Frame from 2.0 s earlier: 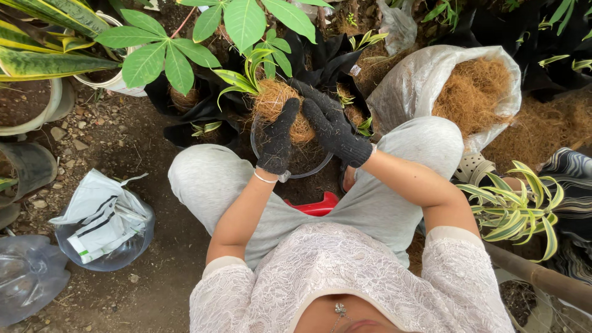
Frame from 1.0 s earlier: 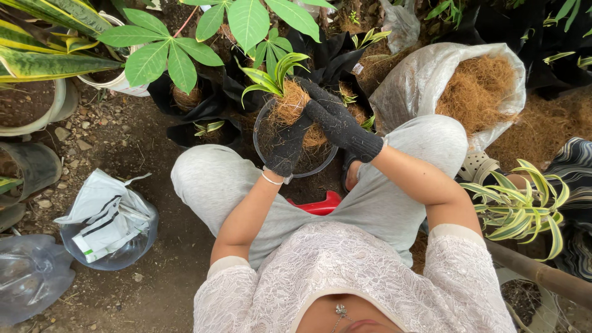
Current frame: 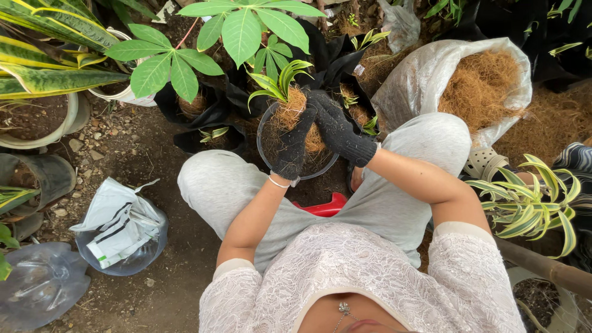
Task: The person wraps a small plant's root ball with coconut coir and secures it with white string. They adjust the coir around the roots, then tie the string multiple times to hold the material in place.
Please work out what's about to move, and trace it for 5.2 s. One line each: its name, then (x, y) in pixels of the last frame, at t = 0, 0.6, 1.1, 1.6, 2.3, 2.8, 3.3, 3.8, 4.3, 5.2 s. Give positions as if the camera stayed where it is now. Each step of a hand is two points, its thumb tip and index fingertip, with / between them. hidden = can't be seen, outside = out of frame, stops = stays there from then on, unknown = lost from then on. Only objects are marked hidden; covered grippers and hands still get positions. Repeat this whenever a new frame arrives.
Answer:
small variegated plant with coir-wrapped root ball: (294, 111) (293, 108) (303, 117) (313, 153) (299, 131) (298, 134) (297, 131) (298, 129) (299, 126) (297, 117)
left hand: (309, 121)/(302, 106) (301, 117)/(301, 101) (317, 132)/(309, 110) (314, 144)/(312, 121) (295, 133)/(298, 121) (301, 131)/(299, 113) (307, 130)/(300, 109) (312, 131)/(304, 110) (311, 123)/(305, 111) (313, 122)/(302, 104)
right hand: (312, 111)/(304, 97) (316, 93)/(308, 69) (308, 114)/(306, 92) (315, 148)/(302, 134) (323, 106)/(315, 83) (308, 117)/(303, 104) (312, 117)/(299, 100) (313, 112)/(308, 102) (313, 112)/(309, 103) (314, 105)/(310, 91)

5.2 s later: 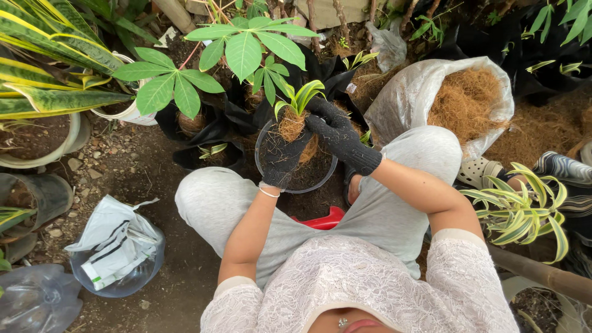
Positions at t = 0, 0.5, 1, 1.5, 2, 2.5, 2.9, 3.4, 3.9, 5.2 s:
small variegated plant with coir-wrapped root ball: (294, 129) (302, 142) (313, 185) (304, 154) (301, 137) (295, 141) (292, 148) (219, 140) (227, 133) (288, 133)
left hand: (310, 133)/(299, 116) (311, 143)/(302, 121) (315, 192)/(316, 153) (297, 147)/(303, 142) (299, 131)/(303, 122) (297, 138)/(300, 122) (297, 140)/(299, 132) (216, 138)/(219, 125) (222, 128)/(225, 116) (284, 133)/(286, 119)
right hand: (310, 117)/(306, 103) (314, 124)/(309, 110) (345, 187)/(321, 165) (310, 134)/(306, 118) (309, 120)/(306, 103) (304, 124)/(301, 116) (298, 128)/(290, 116) (298, 112)/(297, 98) (307, 97)/(306, 92) (384, 63)/(381, 66)

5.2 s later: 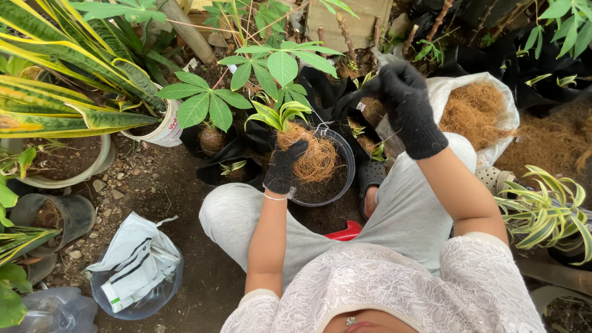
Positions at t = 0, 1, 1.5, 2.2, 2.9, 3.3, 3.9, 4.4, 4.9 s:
small variegated plant with coir-wrapped root ball: (302, 148) (295, 153) (297, 159) (298, 155) (276, 142) (255, 140) (299, 146) (302, 148) (303, 149)
white string: (323, 128) (325, 123) (316, 125) (320, 131) (358, 74) (320, 114) (309, 132) (307, 128) (307, 135)
left hand: (298, 147)/(299, 135) (289, 152)/(291, 142) (294, 156)/(291, 143) (301, 157)/(297, 139) (275, 141)/(269, 131) (251, 142)/(251, 130) (306, 143)/(299, 134) (313, 150)/(303, 135) (318, 149)/(311, 128)
right hand: (386, 75)/(384, 78) (338, 113)/(337, 109) (332, 122)/(325, 104) (330, 119)/(331, 123) (414, 35)/(405, 38) (363, 118)/(356, 113) (317, 145)/(312, 134) stops

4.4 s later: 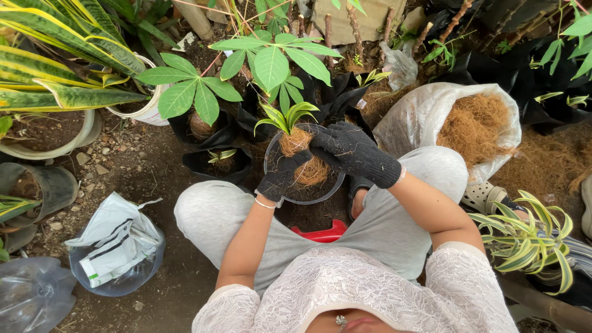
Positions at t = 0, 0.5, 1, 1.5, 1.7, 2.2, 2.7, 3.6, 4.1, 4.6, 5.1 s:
small variegated plant with coir-wrapped root ball: (300, 151) (301, 155) (306, 154) (220, 133) (233, 133) (294, 145) (307, 158) (286, 137) (280, 131) (272, 127) (269, 121)
white string: (307, 135) (307, 143) (313, 140) (288, 184) (293, 174) (313, 135) (314, 180) (303, 156) (293, 150) (288, 145) (293, 151)
left hand: (312, 155)/(302, 137) (316, 157)/(312, 133) (315, 159)/(305, 139) (209, 129)/(216, 116) (221, 130)/(232, 117) (304, 150)/(296, 132) (324, 164)/(315, 141) (289, 141)/(287, 129) (279, 137)/(282, 126) (271, 128)/(277, 117) (270, 123)/(273, 111)
right hand: (316, 153)/(313, 144) (319, 156)/(315, 145) (325, 140)/(327, 126) (334, 184)/(334, 179) (332, 182)/(332, 177) (322, 168)/(317, 158) (331, 161)/(321, 148) (360, 111)/(327, 101) (321, 164)/(314, 140) (317, 161)/(303, 167) (314, 182)/(309, 182)

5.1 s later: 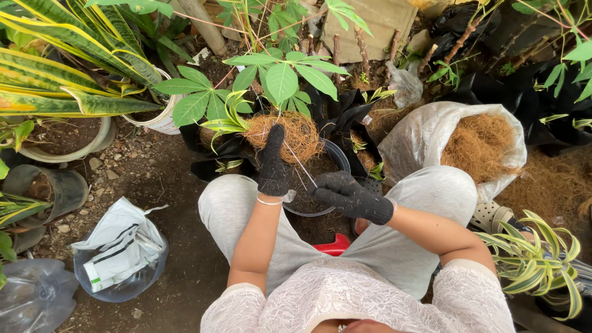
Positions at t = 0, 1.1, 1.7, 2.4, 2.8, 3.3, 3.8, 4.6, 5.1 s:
small variegated plant with coir-wrapped root ball: (277, 134) (311, 157) (314, 155) (304, 147) (302, 145) (301, 144) (298, 139) (278, 135) (263, 141)
white string: (299, 163) (312, 145) (332, 141) (330, 128) (329, 135) (326, 140) (320, 148) (308, 151) (294, 156)
left hand: (278, 136)/(281, 125) (312, 177)/(312, 157) (323, 158)/(317, 144) (305, 157)/(316, 141) (301, 156)/(312, 139) (306, 154)/(312, 138) (304, 153)/(310, 135) (279, 140)/(277, 125) (261, 142)/(262, 131)
right hand: (317, 194)/(313, 194) (331, 173)/(326, 161) (347, 151)/(342, 141) (336, 152)/(337, 145) (338, 154)/(336, 146) (333, 160)/(332, 150) (326, 166)/(327, 156) (319, 183)/(314, 171) (322, 194)/(312, 177)

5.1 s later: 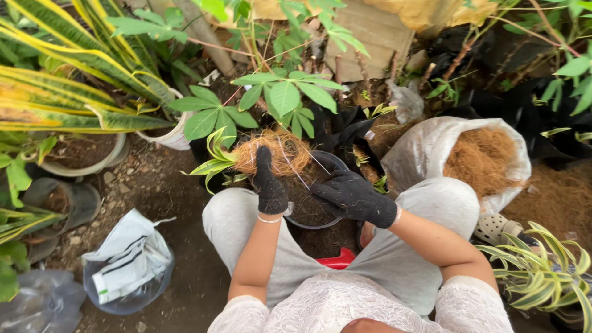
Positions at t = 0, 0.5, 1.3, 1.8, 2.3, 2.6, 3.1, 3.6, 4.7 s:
small variegated plant with coir-wrapped root ball: (265, 154) (297, 170) (314, 164) (295, 153) (312, 173) (308, 170) (316, 164) (306, 169) (325, 180)
white string: (294, 169) (311, 176) (333, 151) (306, 165) (328, 180) (327, 163) (333, 143) (339, 140) (350, 142)
left hand: (263, 155)/(264, 145) (297, 177)/(296, 162) (321, 171)/(314, 154) (294, 169)/(298, 150) (310, 177)/(312, 161) (305, 172)/(305, 162) (320, 168)/(312, 148) (302, 171)/(295, 154) (326, 184)/(318, 163)
right hand: (323, 206)/(312, 189) (321, 211)/(310, 187) (345, 169)/(341, 164) (321, 209)/(307, 192) (330, 172)/(326, 152) (341, 151)/(340, 148) (355, 142)/(351, 146) (364, 125)/(358, 133) (367, 126)/(361, 125)

